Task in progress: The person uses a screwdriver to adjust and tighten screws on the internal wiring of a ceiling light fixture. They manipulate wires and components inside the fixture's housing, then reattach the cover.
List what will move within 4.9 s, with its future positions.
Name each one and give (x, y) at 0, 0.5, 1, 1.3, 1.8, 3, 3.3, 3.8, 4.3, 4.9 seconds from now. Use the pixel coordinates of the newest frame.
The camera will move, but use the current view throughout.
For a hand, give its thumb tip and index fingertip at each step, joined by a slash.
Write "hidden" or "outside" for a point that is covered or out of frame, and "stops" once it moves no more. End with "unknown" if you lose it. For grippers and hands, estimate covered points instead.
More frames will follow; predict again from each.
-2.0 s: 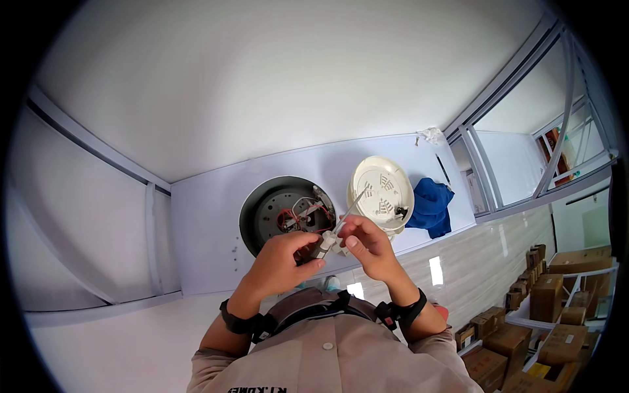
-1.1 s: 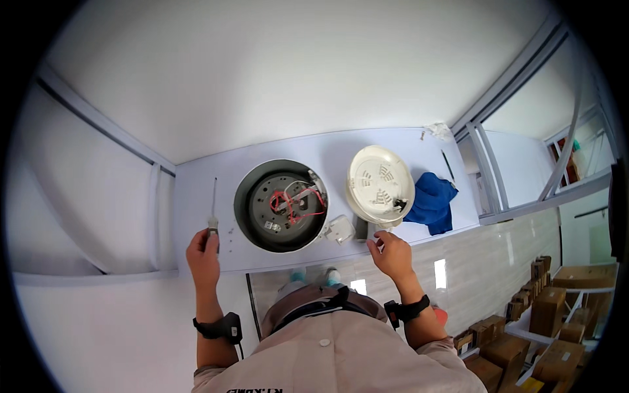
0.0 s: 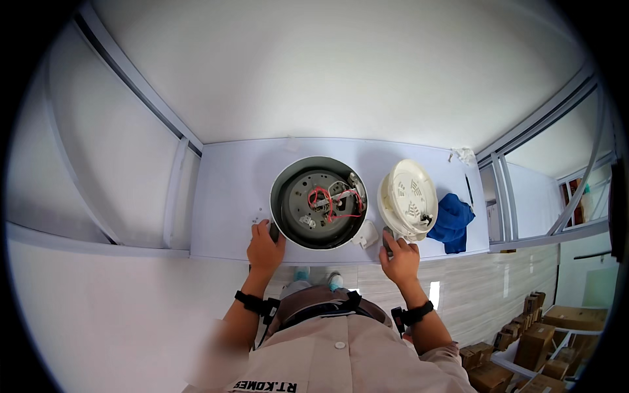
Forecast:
large gray-handled screwdriver with black shaft: (385, 239) (386, 232) (405, 228) (416, 228) (377, 235) (371, 248) (371, 251) (371, 258) (375, 264) (385, 269)
left hand: (280, 234)/(267, 221) (283, 238)/(274, 235) (302, 232)/(300, 215) (300, 232)/(299, 211) (305, 235)/(307, 217) (305, 230)/(309, 220) (309, 230)/(314, 220) (306, 220)/(304, 217) (305, 228)/(313, 213) (307, 226)/(314, 209)
right hand: (383, 248)/(384, 233) (398, 249)/(398, 236) (428, 246)/(424, 237) (457, 257)/(446, 240) (432, 255)/(420, 237) (421, 269)/(412, 259) (420, 275)/(408, 264) (420, 287)/(408, 274) (423, 295)/(412, 280) (435, 299)/(420, 284)

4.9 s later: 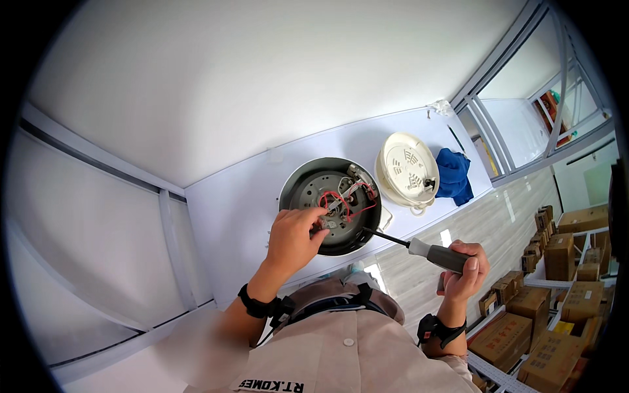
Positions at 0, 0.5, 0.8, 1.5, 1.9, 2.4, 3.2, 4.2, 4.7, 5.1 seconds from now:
large gray-handled screwdriver with black shaft: (419, 248) (426, 229) (428, 223) (427, 215) (421, 208) (424, 204) (377, 191) (369, 188) (374, 180) (372, 173)
left hand: (325, 232)/(325, 214) (326, 238)/(325, 215) (330, 236)/(327, 224) (330, 232)/(322, 226) (333, 230)/(324, 223) (341, 234)/(330, 215) (354, 214)/(338, 194) (353, 210)/(349, 195) (353, 206)/(350, 191) (352, 195)/(350, 189)
right hand: (474, 259)/(454, 248) (482, 227)/(460, 223) (484, 214)/(459, 213) (474, 196)/(454, 201) (462, 189)/(444, 195) (468, 193)/(449, 196) (393, 194)/(402, 182) (369, 186)/(383, 178) (353, 184)/(378, 175) (359, 185)/(374, 161)

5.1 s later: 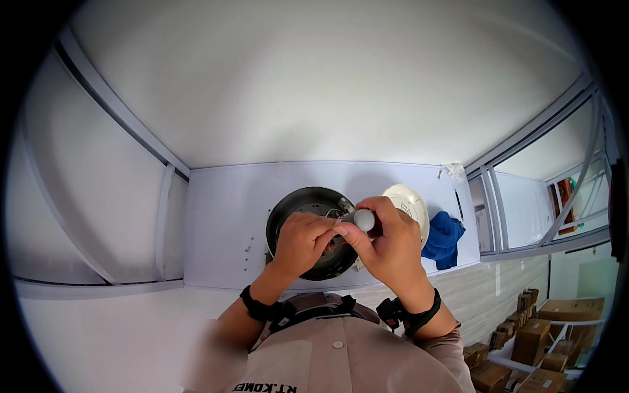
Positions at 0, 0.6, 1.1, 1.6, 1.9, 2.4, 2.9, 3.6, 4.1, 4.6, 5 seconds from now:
large gray-handled screwdriver with black shaft: (354, 220) (349, 219) (346, 213) (337, 202) (337, 196) (339, 195) (338, 197) (331, 207) (344, 200) (354, 209) (352, 212)
red wire bundle: hidden hidden (336, 239) (336, 239) (336, 239) (336, 239) (336, 239) (336, 239) (336, 239) (336, 239) (327, 225)
left hand: (335, 231)/(336, 225) (342, 237)/(344, 209) (340, 226)/(334, 205) (340, 220)/(332, 198) (345, 210)/(332, 190) (345, 211)/(333, 190) (343, 212)/(329, 195) (349, 214)/(339, 197) (340, 215)/(332, 196) (313, 213)/(320, 197) (312, 222)/(312, 214)
right hand: (338, 227)/(360, 209) (331, 232)/(351, 194) (340, 225)/(341, 196) (336, 211)/(328, 169) (333, 213)/(334, 164) (340, 207)/(336, 168) (342, 211)/(336, 174) (345, 213)/(332, 190) (342, 212)/(339, 185) (357, 202)/(367, 165) (353, 209)/(362, 173)

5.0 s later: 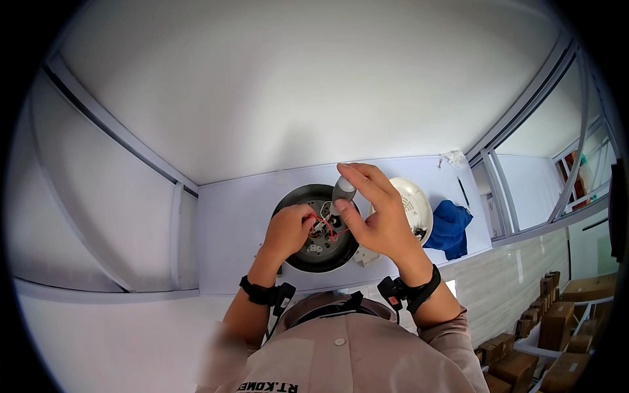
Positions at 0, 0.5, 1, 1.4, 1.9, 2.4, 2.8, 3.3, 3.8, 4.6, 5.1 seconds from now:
left hand: (313, 223)/(313, 215) (313, 221)/(315, 218) (316, 225)/(315, 221) (322, 226)/(320, 222) (323, 225)/(320, 223) (322, 225)/(320, 223) (319, 224)/(317, 221) (315, 218)/(312, 213) (314, 220)/(313, 214) (327, 230)/(322, 220) (329, 224)/(323, 221)
right hand: (339, 203)/(340, 167) (341, 200)/(346, 170) (343, 204)/(337, 172) (341, 197)/(352, 163) (338, 211)/(334, 179) (345, 203)/(339, 177) (345, 204)/(340, 178) (341, 207)/(341, 178) (347, 202)/(339, 175) (346, 203)/(340, 170) (338, 202)/(339, 164)

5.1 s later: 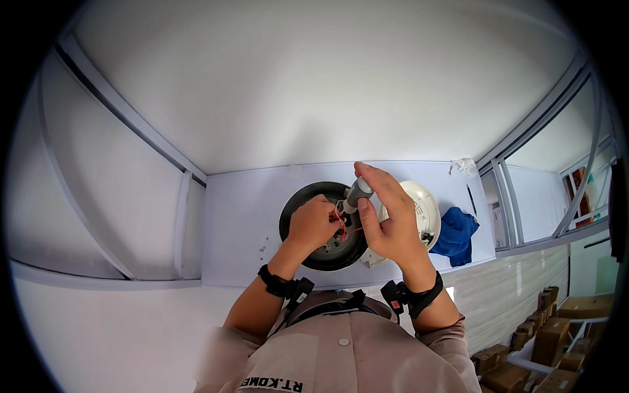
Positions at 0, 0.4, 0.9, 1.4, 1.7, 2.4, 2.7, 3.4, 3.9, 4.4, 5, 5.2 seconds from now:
large gray-handled screwdriver with black shaft: (351, 205) (350, 205) (349, 203) (353, 202) (353, 203) (369, 199) (381, 204) (386, 208) (400, 221) (353, 214) (364, 207) (369, 207)
right hand: (353, 202)/(357, 164) (352, 205)/(358, 160) (351, 202)/(359, 153) (358, 201)/(366, 150) (360, 203)/(367, 152) (387, 196)/(408, 149) (398, 205)/(423, 162) (395, 211)/(417, 170) (382, 216)/(390, 181) (348, 220)/(351, 204) (353, 209)/(357, 196) (358, 207)/(360, 195)

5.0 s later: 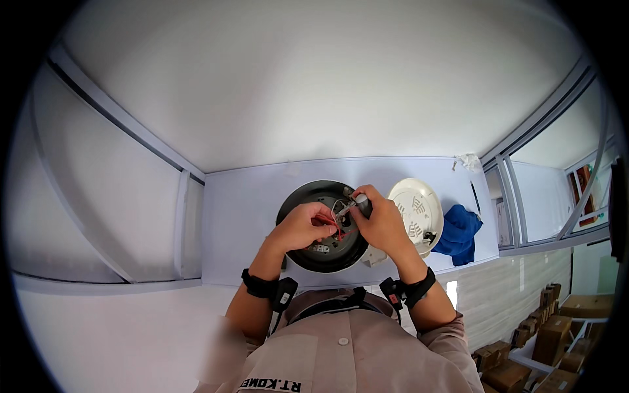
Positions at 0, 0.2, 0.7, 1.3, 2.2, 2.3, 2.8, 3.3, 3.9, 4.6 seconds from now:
large gray-handled screwdriver with black shaft: (364, 206) (369, 206) (397, 211) (382, 208) (381, 206) (382, 205) (422, 214) (411, 244) (411, 253) (399, 228)
red wire bundle: (330, 221) (332, 223) (336, 225) (337, 224) (333, 224) (333, 223) (341, 234) stops
left hand: (333, 228)/(332, 221) (333, 224)/(331, 219) (334, 225)/(332, 222) (337, 207)/(329, 210) (325, 202)/(322, 206) (325, 202)/(322, 205) (334, 203)/(331, 192) (345, 213)/(343, 203) stops
right hand: (352, 208)/(357, 195) (358, 207)/(360, 194) (382, 205)/(389, 194) (368, 203)/(375, 192) (365, 201)/(372, 193) (368, 200)/(375, 191) (403, 210)/(411, 195) (456, 250)/(463, 229) (447, 265)/(455, 249) (401, 254)/(432, 238)

